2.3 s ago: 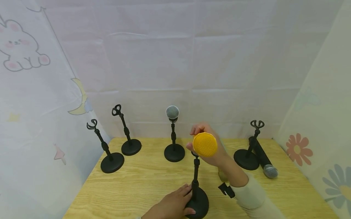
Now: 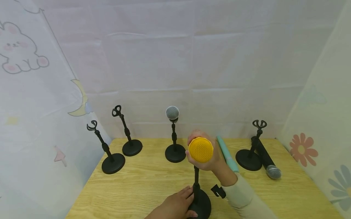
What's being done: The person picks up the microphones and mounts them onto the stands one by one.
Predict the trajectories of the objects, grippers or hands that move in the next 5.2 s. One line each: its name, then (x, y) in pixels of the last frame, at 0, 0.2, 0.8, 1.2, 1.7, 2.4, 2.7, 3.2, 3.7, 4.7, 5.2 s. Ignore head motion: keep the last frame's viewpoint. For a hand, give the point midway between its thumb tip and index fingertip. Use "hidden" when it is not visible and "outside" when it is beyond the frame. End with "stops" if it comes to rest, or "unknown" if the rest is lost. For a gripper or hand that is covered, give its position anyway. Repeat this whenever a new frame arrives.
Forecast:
yellow microphone: (201, 150) (200, 150) (201, 151) (201, 154) (199, 156) (198, 155) (197, 153) (200, 156) stops
right hand: (192, 148) (192, 148) (192, 149) (192, 151) (191, 150) (191, 156) (189, 156) (191, 155) stops

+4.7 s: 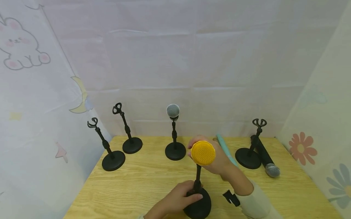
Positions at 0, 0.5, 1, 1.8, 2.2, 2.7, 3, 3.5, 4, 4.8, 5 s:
yellow microphone: (203, 153) (202, 153) (204, 154) (203, 162) (204, 165) (205, 166) (206, 165) stops
left hand: (206, 193) (206, 187) (206, 187) (205, 188) (204, 186) (205, 188) (206, 186) (206, 189) (207, 187) (205, 196) (203, 199)
right hand: (193, 152) (194, 152) (194, 152) (193, 159) (194, 161) stops

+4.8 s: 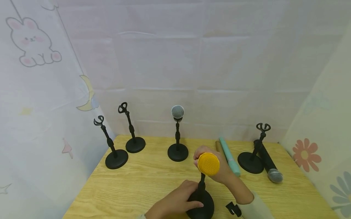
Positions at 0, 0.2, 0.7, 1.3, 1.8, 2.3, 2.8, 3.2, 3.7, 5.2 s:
yellow microphone: (208, 164) (208, 164) (208, 164) (208, 164) (208, 164) (208, 164) (204, 162) (197, 157) (191, 154) (161, 134)
black microphone stand: (201, 187) (202, 187) (201, 187) (201, 187) (201, 187) (201, 187) (198, 186) (194, 182) (189, 179) (165, 161)
left hand: (207, 198) (204, 201) (204, 203) (203, 204) (203, 204) (203, 204) (200, 202) (196, 199) (192, 196) (171, 175)
right hand: (199, 161) (199, 162) (198, 159) (211, 163) (206, 191) (206, 205) (203, 203) (198, 200) (195, 197) (173, 177)

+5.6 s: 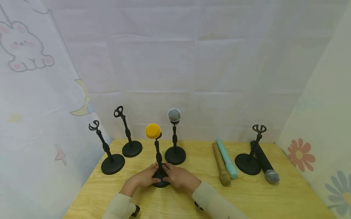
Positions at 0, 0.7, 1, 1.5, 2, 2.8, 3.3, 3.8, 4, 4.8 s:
yellow microphone: (153, 131) (148, 126) (146, 124) (146, 119) (146, 116) (147, 114) stops
black microphone stand: (159, 158) (154, 152) (153, 150) (152, 145) (152, 142) stops
left hand: (163, 174) (159, 167) unknown
right hand: (166, 174) (162, 168) (160, 167) (159, 161) (159, 158) (161, 158) (165, 157) (176, 160) (184, 161) (213, 158)

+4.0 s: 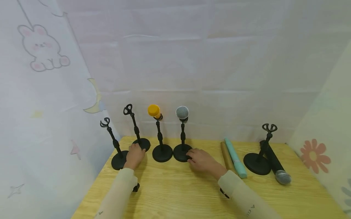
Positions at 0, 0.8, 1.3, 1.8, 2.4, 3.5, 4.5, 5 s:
black microphone stand: (137, 130) (136, 130) (136, 130) (136, 130) (137, 131) (138, 136) (137, 139) (137, 144)
gold microphone: (228, 161) (228, 161) (230, 166) (223, 164) stops
left hand: (144, 148) (143, 147) (143, 147) (143, 145) (144, 147) (145, 151) (144, 154) (144, 159)
right hand: (191, 159) (221, 157) (229, 159) (226, 165) (225, 167) (223, 168) stops

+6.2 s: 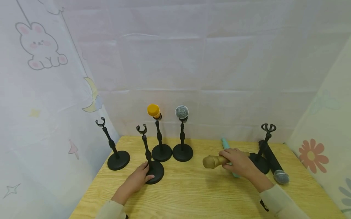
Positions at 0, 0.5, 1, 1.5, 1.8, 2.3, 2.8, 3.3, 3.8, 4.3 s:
black microphone stand: (148, 155) (152, 158) (159, 163) (164, 165) (168, 167) (173, 171) (179, 173) (183, 174) (188, 175) (193, 175)
gold microphone: (224, 159) (224, 159) (224, 159) (223, 158) (223, 157) (221, 156) (222, 155) (221, 153) (221, 150) (221, 146)
left hand: (155, 172) (159, 175) (165, 181) (169, 184) (172, 186) (177, 189) (183, 192) (187, 193) (192, 193) (197, 194)
right hand: (224, 162) (225, 161) (225, 161) (224, 160) (223, 159) (223, 157) (223, 156) (223, 154) (221, 151) (219, 146)

